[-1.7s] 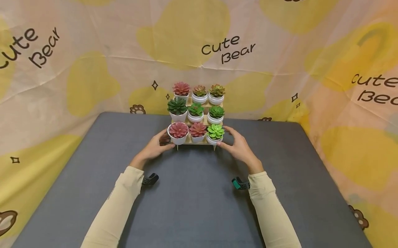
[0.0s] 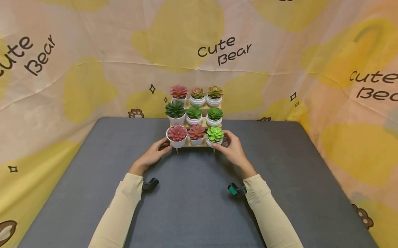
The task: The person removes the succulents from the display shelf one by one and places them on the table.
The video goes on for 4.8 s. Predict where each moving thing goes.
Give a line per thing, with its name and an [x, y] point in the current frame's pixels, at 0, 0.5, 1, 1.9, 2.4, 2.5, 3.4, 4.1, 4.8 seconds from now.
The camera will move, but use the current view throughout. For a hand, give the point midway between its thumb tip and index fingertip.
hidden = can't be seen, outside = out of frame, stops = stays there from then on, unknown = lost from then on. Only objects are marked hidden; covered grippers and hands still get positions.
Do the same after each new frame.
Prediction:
lime green succulent in round white pot: [215, 136] [219, 135] [232, 131] [239, 134] [241, 136] stops
right hand: [214, 138] [218, 137] [231, 132] [240, 135] [241, 137] [242, 137] [249, 130] [224, 132] [198, 136]

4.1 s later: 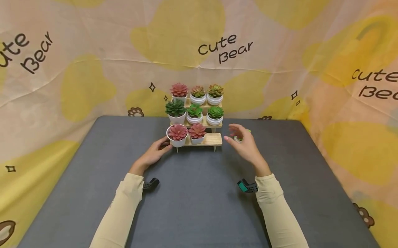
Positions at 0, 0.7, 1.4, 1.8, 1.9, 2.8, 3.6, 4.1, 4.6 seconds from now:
red succulent in angular white pot: [197, 133] [197, 133] [199, 137] [209, 141] [214, 141] [249, 130] [267, 129] [265, 136] [261, 137]
right hand: [225, 131] [198, 135] [197, 137] [207, 141] [211, 141] [248, 131] [266, 130] [265, 135] [261, 137]

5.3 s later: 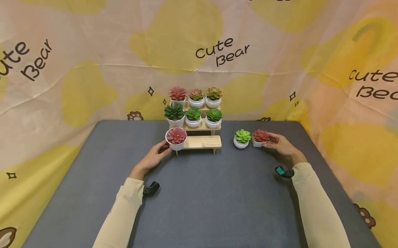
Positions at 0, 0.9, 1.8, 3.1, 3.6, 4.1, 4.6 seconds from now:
right hand: [261, 138] [269, 134] [241, 137] [192, 140] [180, 137] [175, 136] [175, 136]

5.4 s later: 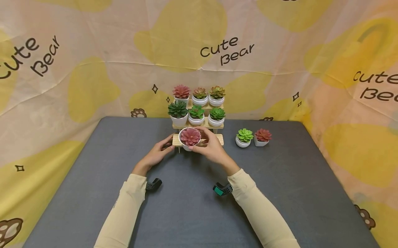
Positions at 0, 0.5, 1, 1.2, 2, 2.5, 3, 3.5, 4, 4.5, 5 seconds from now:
pink succulent in wide round white pot: [190, 138] [203, 136] [216, 133] [220, 132] [238, 127] [249, 124] [268, 123] [284, 124] [287, 130] [285, 134] [282, 138]
right hand: [189, 137] [202, 136] [216, 132] [220, 132] [238, 125] [249, 123] [267, 120] [283, 121] [288, 128] [285, 133] [282, 136]

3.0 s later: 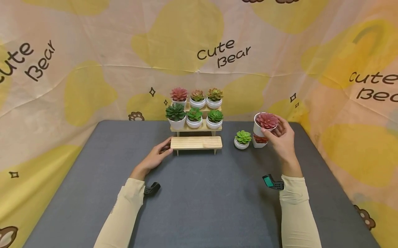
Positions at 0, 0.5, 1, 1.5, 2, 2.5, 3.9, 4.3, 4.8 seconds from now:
pink succulent in wide round white pot: [266, 124] [282, 125] [285, 131] [283, 135] [280, 139] stops
right hand: [265, 122] [281, 123] [286, 129] [283, 134] [280, 137] [280, 139] [251, 123] [229, 122] [219, 119]

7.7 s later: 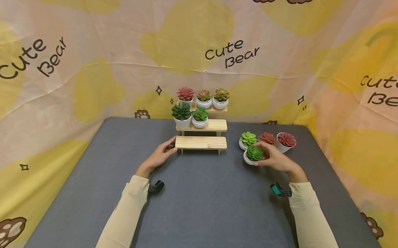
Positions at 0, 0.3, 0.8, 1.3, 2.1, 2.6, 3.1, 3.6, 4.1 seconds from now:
right hand: [251, 155] [250, 158] [248, 158] [250, 158] [243, 138] [211, 119] [198, 117] [200, 116] [203, 118]

